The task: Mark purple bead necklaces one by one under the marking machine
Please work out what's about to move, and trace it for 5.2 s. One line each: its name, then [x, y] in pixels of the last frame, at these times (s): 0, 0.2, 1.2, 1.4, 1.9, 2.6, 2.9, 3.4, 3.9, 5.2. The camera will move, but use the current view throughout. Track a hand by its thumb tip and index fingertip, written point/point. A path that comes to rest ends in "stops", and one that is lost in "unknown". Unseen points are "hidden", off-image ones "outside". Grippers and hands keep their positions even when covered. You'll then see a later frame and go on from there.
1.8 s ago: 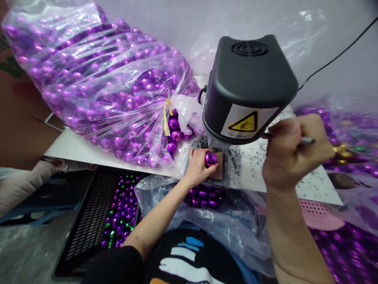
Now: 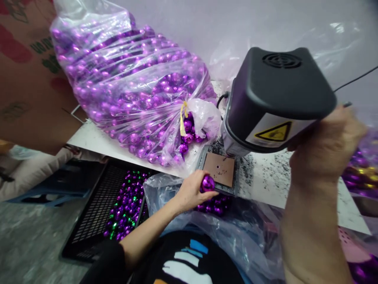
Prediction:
press lever with red grip: [338, 110] [338, 110] [335, 109] [337, 109] [336, 109] [334, 118] [300, 171] [284, 179] [267, 176] [334, 110]
shiny purple bead ball: hidden hidden [203, 162] [207, 166] [215, 165] [221, 165] [221, 165] [221, 165] [221, 165] hidden
left hand: [218, 193]/[212, 174] [212, 189]/[207, 169] [200, 156]/[205, 151] [205, 160]/[210, 158] [221, 171]/[217, 157] [225, 170]/[222, 160] [225, 170]/[222, 160] [224, 170]/[221, 160] [225, 170]/[222, 159] [190, 152]/[192, 140]
right hand: [322, 97]/[301, 121] [331, 98]/[306, 125] [324, 98]/[300, 120] [324, 98]/[300, 121] [329, 98]/[299, 122] [316, 109]/[296, 127] [280, 163]/[278, 163] [271, 169]/[266, 169] [256, 170]/[254, 167] [320, 94]/[301, 122]

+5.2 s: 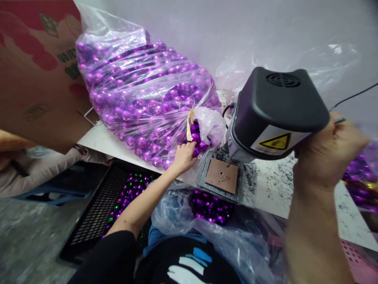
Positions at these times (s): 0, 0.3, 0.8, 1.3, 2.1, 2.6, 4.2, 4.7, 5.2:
press lever with red grip: [334, 122] [336, 122] [336, 122] [336, 121] [336, 121] [295, 184] [341, 123] hidden hidden
shiny purple bead ball: hidden [203, 160] [205, 167] [217, 172] [226, 170] [226, 170] [210, 190] [204, 195] hidden
left hand: [195, 157]/[197, 145] [208, 166]/[204, 151] [200, 162]/[210, 163] [223, 177]/[217, 160] [232, 176]/[226, 164] [232, 175]/[226, 163] [217, 193]/[214, 181] [198, 184]/[211, 192] [209, 199]/[205, 199]
right hand: [320, 108]/[304, 132] [324, 108]/[312, 134] [323, 107]/[313, 134] [326, 106]/[301, 125] [331, 107]/[308, 132] [284, 177]/[282, 170] [334, 108]/[303, 132] unknown

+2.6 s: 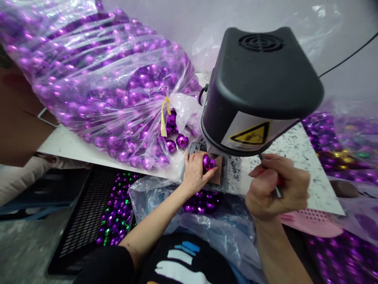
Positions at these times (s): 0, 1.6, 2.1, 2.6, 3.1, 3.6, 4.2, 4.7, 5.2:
press lever with red grip: [274, 178] [326, 102] hidden hidden hidden [321, 101] [322, 99] [323, 100] [296, 164]
shiny purple bead ball: [209, 163] [192, 187] [189, 192] hidden hidden hidden hidden hidden hidden
shiny purple bead ball: [182, 142] [182, 142] [182, 142] [182, 142] [182, 138] [194, 162] [204, 161] [208, 163] [209, 163]
left hand: [215, 167]/[208, 155] [199, 190]/[196, 176] [182, 181]/[195, 187] [193, 195]/[190, 195] [186, 144]/[183, 135] [188, 153]/[198, 158] [208, 167]/[203, 153] [216, 169]/[209, 155] [215, 167]/[209, 156]
right hand: [263, 170]/[261, 163] [321, 83]/[283, 116] unknown

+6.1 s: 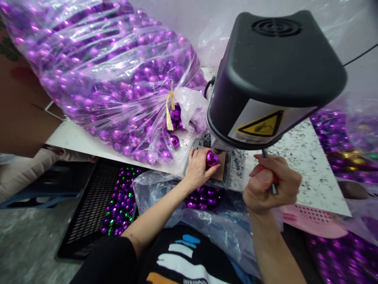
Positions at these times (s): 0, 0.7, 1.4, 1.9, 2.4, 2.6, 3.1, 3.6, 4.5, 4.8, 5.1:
press lever with red grip: [272, 175] [272, 171] hidden hidden [338, 92] [339, 90] [340, 90] [342, 91] [281, 175] [277, 177] [272, 179]
shiny purple bead ball: [174, 142] [174, 142] [174, 142] [181, 138] [195, 159] [197, 157] [210, 159] stops
left hand: [218, 164]/[212, 153] [218, 164]/[211, 152] [205, 190]/[200, 167] [185, 142]/[184, 134] [199, 160]/[200, 152] [204, 161]/[201, 150] [215, 166]/[212, 152] [219, 162]/[212, 153] stops
right hand: [254, 169]/[258, 159] [265, 165]/[260, 157] unknown

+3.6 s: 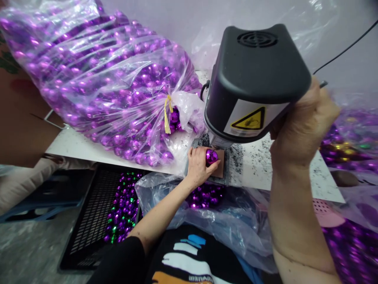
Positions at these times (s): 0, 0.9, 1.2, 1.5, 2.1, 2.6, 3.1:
press lever with red grip: [316, 88] [274, 165] [271, 167] [267, 170] [253, 165] [316, 91] hidden
left hand: [219, 160]/[211, 152] [218, 161]/[210, 151] [218, 161]/[211, 150] [218, 161]/[211, 151] [218, 161]/[210, 150] [216, 172]/[208, 156] [181, 171]/[179, 164]
right hand: [310, 73]/[278, 106] [254, 157]/[259, 152] [251, 157]/[255, 153] [249, 159]/[251, 159] [241, 161]/[243, 156] [303, 70]/[281, 107] [301, 73]/[280, 111]

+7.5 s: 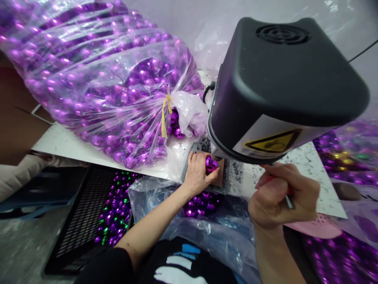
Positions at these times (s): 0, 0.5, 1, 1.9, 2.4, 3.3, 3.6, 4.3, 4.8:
press lever with red grip: [282, 189] [266, 185] [294, 173] [328, 135] [357, 103] [349, 102] [349, 100] [354, 101] [289, 185]
shiny purple bead ball: [211, 164] [211, 164] [211, 163] [193, 198] hidden hidden hidden hidden hidden
shiny purple bead ball: hidden hidden hidden [177, 136] [177, 136] [197, 160] [204, 161] [211, 165] [211, 164]
left hand: [216, 168]/[212, 158] [216, 168]/[212, 158] [217, 167]/[211, 157] [189, 185]/[202, 190] [188, 173]/[190, 174] [198, 158]/[198, 151] [209, 166]/[203, 151] [219, 168]/[212, 157] [217, 168]/[211, 158]
right hand: [267, 176]/[263, 166] [262, 179]/[251, 174] [292, 167]/[273, 156] outside/[294, 112] [369, 79]/[298, 114] [364, 80]/[290, 116] [359, 81]/[291, 115] [364, 80]/[291, 113] [272, 175]/[270, 166]

